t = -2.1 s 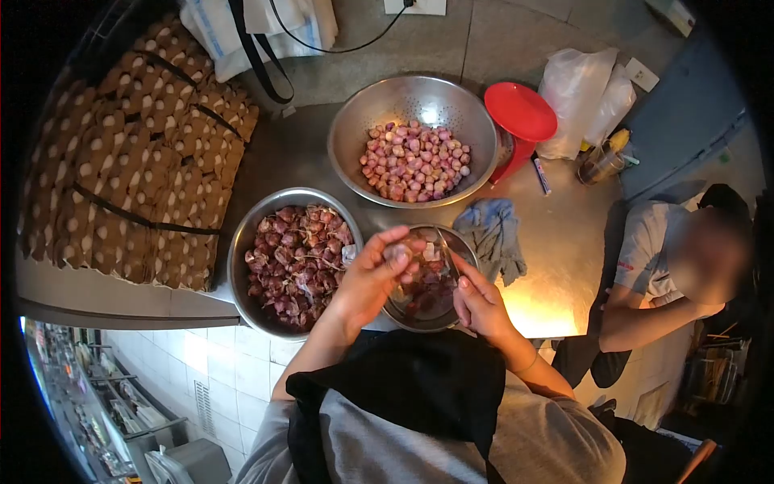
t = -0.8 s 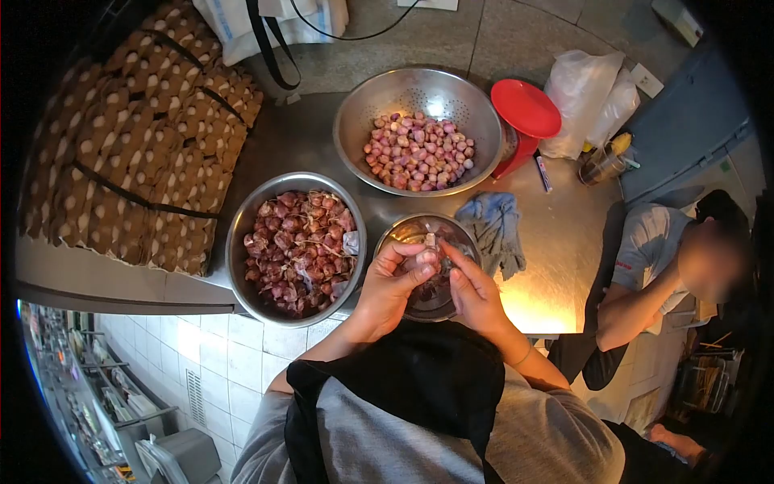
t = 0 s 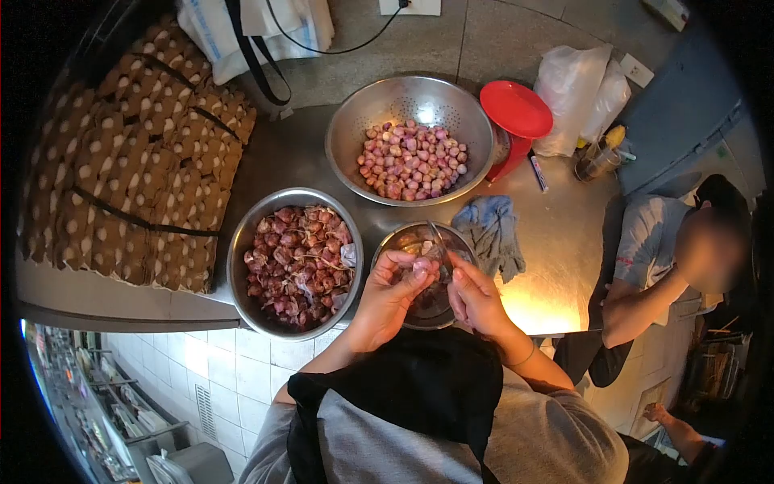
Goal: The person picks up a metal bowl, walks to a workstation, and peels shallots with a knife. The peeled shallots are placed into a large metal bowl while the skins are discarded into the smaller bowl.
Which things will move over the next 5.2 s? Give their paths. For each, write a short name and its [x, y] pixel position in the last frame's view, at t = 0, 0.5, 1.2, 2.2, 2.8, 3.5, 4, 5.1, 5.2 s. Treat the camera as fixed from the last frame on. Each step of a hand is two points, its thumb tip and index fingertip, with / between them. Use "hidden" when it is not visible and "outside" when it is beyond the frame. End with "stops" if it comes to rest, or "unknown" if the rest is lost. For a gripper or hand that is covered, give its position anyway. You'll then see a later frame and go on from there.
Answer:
small paring knife: [444, 250] [448, 253] [442, 267] [440, 260] [436, 259] [422, 280] [427, 255] [425, 280] [421, 279]
small shallot: hidden hidden hidden hidden [347, 256] [407, 280] [419, 268] [402, 269] [401, 271]
left hand: [420, 272]/[412, 258] [407, 262]/[412, 247] [420, 271]/[419, 253] [310, 211]/[310, 200] [364, 269]/[344, 247] [409, 281]/[410, 262] [411, 269]/[413, 251] [405, 270]/[404, 254] [407, 274]/[406, 257]
right hand: [456, 273]/[440, 254] [460, 275]/[451, 247] [454, 281]/[439, 258] [450, 275]/[438, 260] [447, 284]/[435, 254] [437, 300]/[429, 263] [445, 274]/[429, 266] [439, 301]/[433, 266] [438, 304]/[433, 267]

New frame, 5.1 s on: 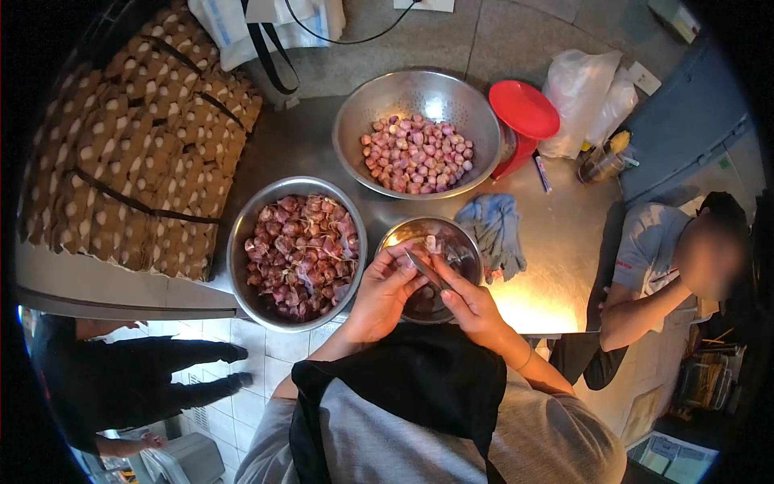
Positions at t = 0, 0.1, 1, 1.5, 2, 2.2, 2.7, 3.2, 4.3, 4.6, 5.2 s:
small paring knife: [431, 273] [427, 272] [443, 250] [444, 253] [443, 263] [452, 254] [437, 262] [443, 263] [430, 273] [446, 260] [432, 272]
small shallot: [408, 261] [406, 263] [428, 266] [421, 261] [426, 267] [429, 265] [424, 266] [428, 267] [415, 268] [426, 270] [421, 264]
left hand: [411, 262]/[410, 247] [412, 267]/[412, 250] [429, 273]/[420, 243] [417, 268]/[418, 251] [423, 277]/[412, 250] [423, 278]/[413, 248] [421, 273]/[412, 249] [421, 276]/[413, 251] [418, 278]/[409, 257] [422, 282]/[413, 255] [410, 272]/[411, 254]
right hand: [444, 294]/[439, 260] [442, 298]/[439, 261] [456, 266]/[445, 259] [454, 279]/[445, 248] [452, 283]/[443, 252] [459, 276]/[452, 250] [449, 290]/[440, 262] [454, 280]/[444, 257] [448, 293]/[440, 261] [459, 281]/[443, 259] [448, 292]/[439, 260]

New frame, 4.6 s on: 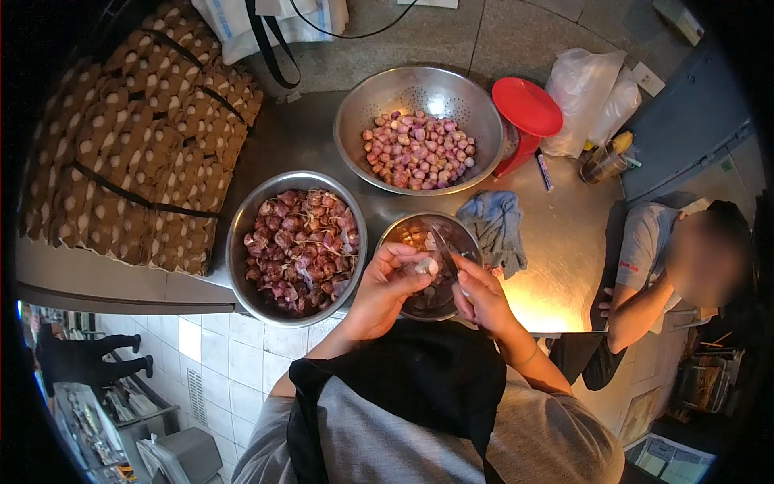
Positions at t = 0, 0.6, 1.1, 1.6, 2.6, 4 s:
small paring knife: [447, 257] [433, 268] [450, 253] [437, 265] [463, 245] [445, 256]
left hand: [423, 279]/[414, 251] [410, 268]/[411, 250] [419, 275]/[416, 251] [414, 260]/[421, 244] [418, 266]/[421, 252] [425, 266]/[417, 235]
right hand: [460, 278]/[445, 256] [449, 289]/[440, 256] [459, 273]/[450, 252] [451, 285]/[445, 254] [470, 264]/[465, 237] [459, 280]/[444, 259]

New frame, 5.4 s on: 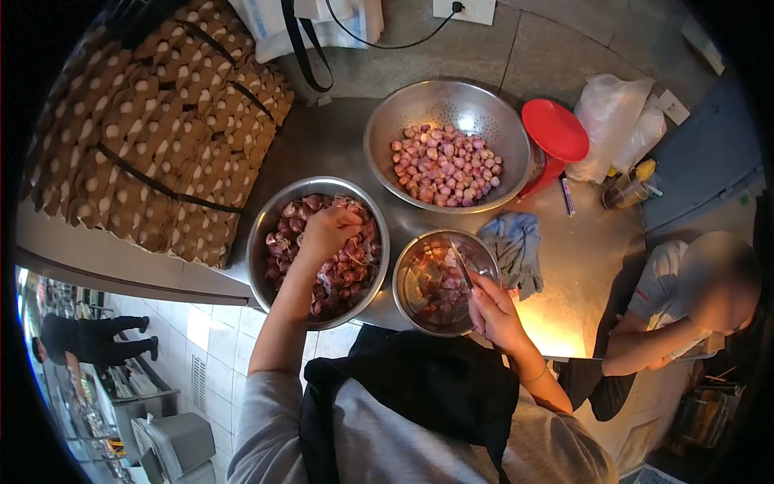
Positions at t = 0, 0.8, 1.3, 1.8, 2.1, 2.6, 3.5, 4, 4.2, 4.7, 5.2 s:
small paring knife: [464, 271] [454, 275] [437, 290] [423, 285] [432, 272] [457, 262] [462, 279] [485, 261] [473, 269] [446, 279] [478, 263]
large shallot: hidden [403, 256] [416, 271] [417, 280] [431, 287] [435, 281] [438, 276] [443, 276] [444, 275] [433, 283] [447, 283]
left hand: [358, 225]/[357, 220] [392, 252]/[406, 239] [401, 263]/[417, 250] [411, 270]/[415, 263] [422, 283]/[429, 271] [440, 283]/[440, 269] [431, 277]/[435, 257] [431, 274]/[439, 261] [430, 274]/[436, 262] [437, 284]/[430, 268] [440, 285]/[437, 268]
right hand: [475, 290]/[462, 273] [461, 299]/[450, 271] [457, 317]/[455, 279] [444, 311]/[446, 271] [449, 299]/[450, 274] [469, 288]/[472, 269] [470, 302]/[461, 271] [490, 282]/[486, 257] [483, 295]/[475, 274] [462, 306]/[465, 268] [488, 282]/[486, 256]

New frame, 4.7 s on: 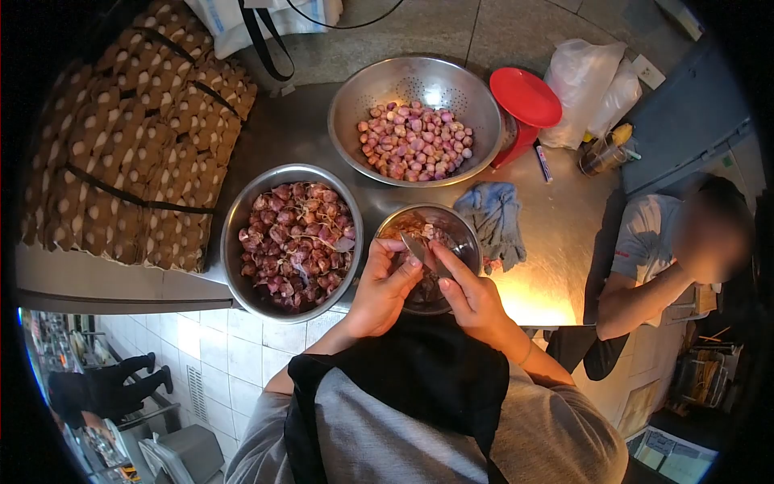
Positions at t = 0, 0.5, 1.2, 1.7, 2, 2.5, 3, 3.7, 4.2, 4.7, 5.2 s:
small paring knife: [422, 254] [455, 235] [441, 257] [455, 242] [422, 258] [457, 235] [427, 253] [452, 237] [455, 244] [421, 265] [447, 251]
left hand: [414, 260]/[405, 245] [416, 261]/[412, 243] [415, 263]/[412, 245] [410, 258]/[416, 230] [407, 257]/[411, 232] [409, 259]/[414, 231] [407, 258]/[406, 234] [403, 256]/[415, 235] [412, 258]/[408, 234] [416, 267]/[405, 244] [421, 273]/[409, 247]
right hand: [443, 281]/[441, 241] [467, 254]/[463, 227] [451, 278]/[441, 252] [464, 267]/[456, 241] [441, 284]/[436, 247] [467, 257]/[461, 229] [446, 278]/[440, 246] [464, 260]/[450, 240] [464, 264]/[459, 236] [436, 289]/[432, 250] [455, 267]/[447, 243]

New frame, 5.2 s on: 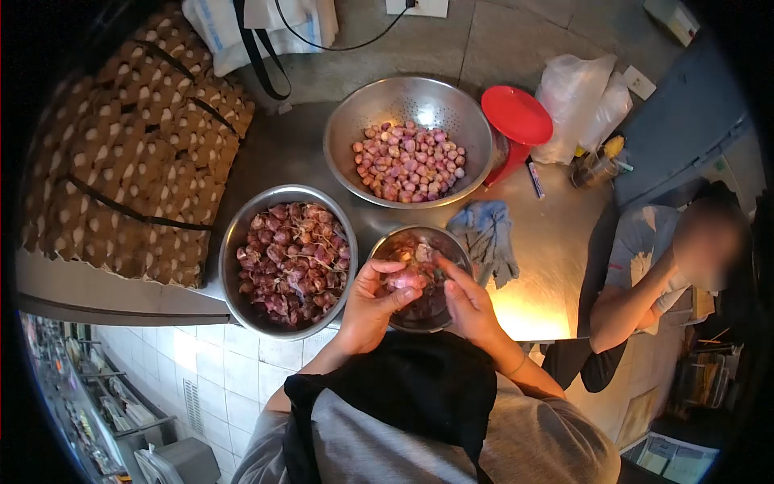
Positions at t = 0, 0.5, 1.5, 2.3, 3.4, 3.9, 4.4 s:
small paring knife: [439, 271] [410, 285] [427, 255] [442, 263] [419, 275] [436, 258] [427, 270]
left hand: [413, 293]/[402, 268] [392, 274]/[395, 252] [416, 291]/[407, 252] [410, 289]/[408, 263] [418, 293]/[394, 246] [407, 284]/[396, 246] [405, 280]/[399, 250]
right hand: [447, 287]/[439, 263] [431, 310]/[426, 276] [441, 277]/[438, 279] [452, 282]/[448, 248] [434, 299]/[429, 270] [446, 285]/[433, 266] [438, 292]/[428, 266]

